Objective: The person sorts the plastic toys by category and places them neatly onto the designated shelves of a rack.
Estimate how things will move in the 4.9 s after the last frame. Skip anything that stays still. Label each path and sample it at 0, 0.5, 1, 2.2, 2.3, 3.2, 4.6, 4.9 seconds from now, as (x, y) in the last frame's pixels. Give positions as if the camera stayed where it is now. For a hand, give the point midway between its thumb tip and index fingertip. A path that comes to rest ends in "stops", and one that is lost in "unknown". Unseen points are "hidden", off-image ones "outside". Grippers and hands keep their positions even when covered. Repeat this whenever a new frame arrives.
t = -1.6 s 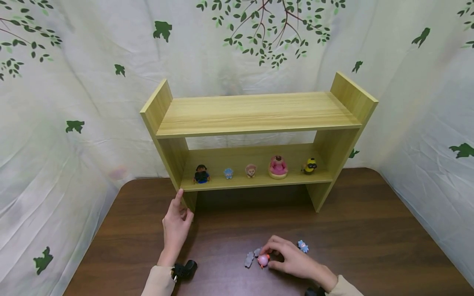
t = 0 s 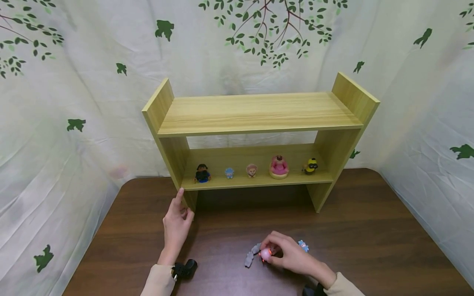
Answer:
pink duck toy: (266, 254) (266, 245) (266, 240) (264, 226) (264, 224) (259, 209) (246, 185) (242, 180)
right hand: (257, 255) (256, 246) (256, 240) (254, 226) (254, 224) (251, 207) (237, 182) (233, 178)

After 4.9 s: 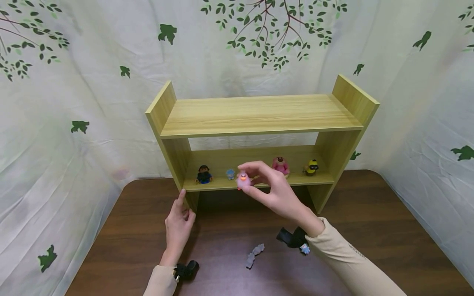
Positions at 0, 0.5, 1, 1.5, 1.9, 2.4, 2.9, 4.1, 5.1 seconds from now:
pink duck toy: (244, 181) (239, 174) (235, 167) (227, 158) (220, 150) (210, 135) (203, 126) (194, 111) (191, 112)
right hand: (235, 179) (230, 173) (225, 166) (218, 156) (211, 147) (199, 134) (191, 124) (181, 108) (179, 111)

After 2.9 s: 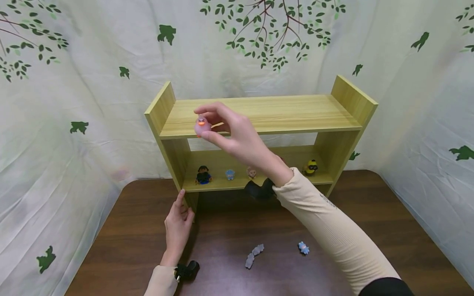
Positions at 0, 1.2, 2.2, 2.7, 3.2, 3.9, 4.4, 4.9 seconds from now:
pink duck toy: (202, 126) (193, 111) (190, 113) (189, 116) stops
right hand: (190, 124) (181, 108) (178, 111) (178, 113) (179, 112) (205, 110) (219, 117) (231, 128)

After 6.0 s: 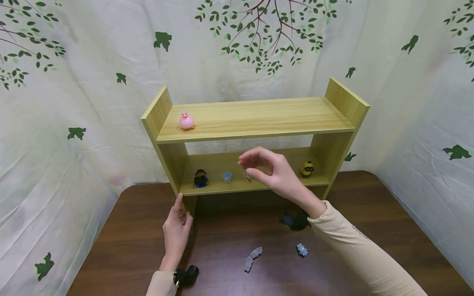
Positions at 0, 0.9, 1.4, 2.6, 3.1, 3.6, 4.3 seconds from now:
right hand: (237, 167) (243, 197) (243, 211) (244, 236) (246, 245) (246, 251) (245, 256)

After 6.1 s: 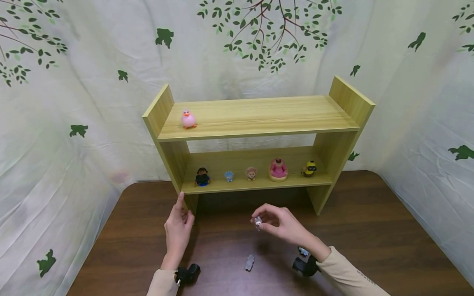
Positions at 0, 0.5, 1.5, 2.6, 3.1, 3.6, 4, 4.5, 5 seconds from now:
small gray animal figurine: (258, 222) (259, 214) (254, 194) (248, 169) (244, 153) (239, 139) (234, 130) (230, 118) (224, 114)
right hand: (248, 221) (250, 212) (245, 192) (238, 167) (235, 152) (231, 137) (226, 128) (221, 116) (216, 111)

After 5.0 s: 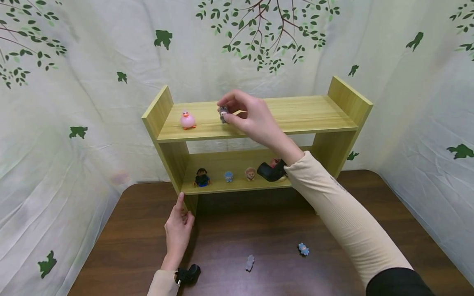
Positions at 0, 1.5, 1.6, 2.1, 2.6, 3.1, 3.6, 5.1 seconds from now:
right hand: (215, 112) (213, 114) (213, 114) (219, 112) (228, 113) (237, 119) (246, 122) (253, 175)

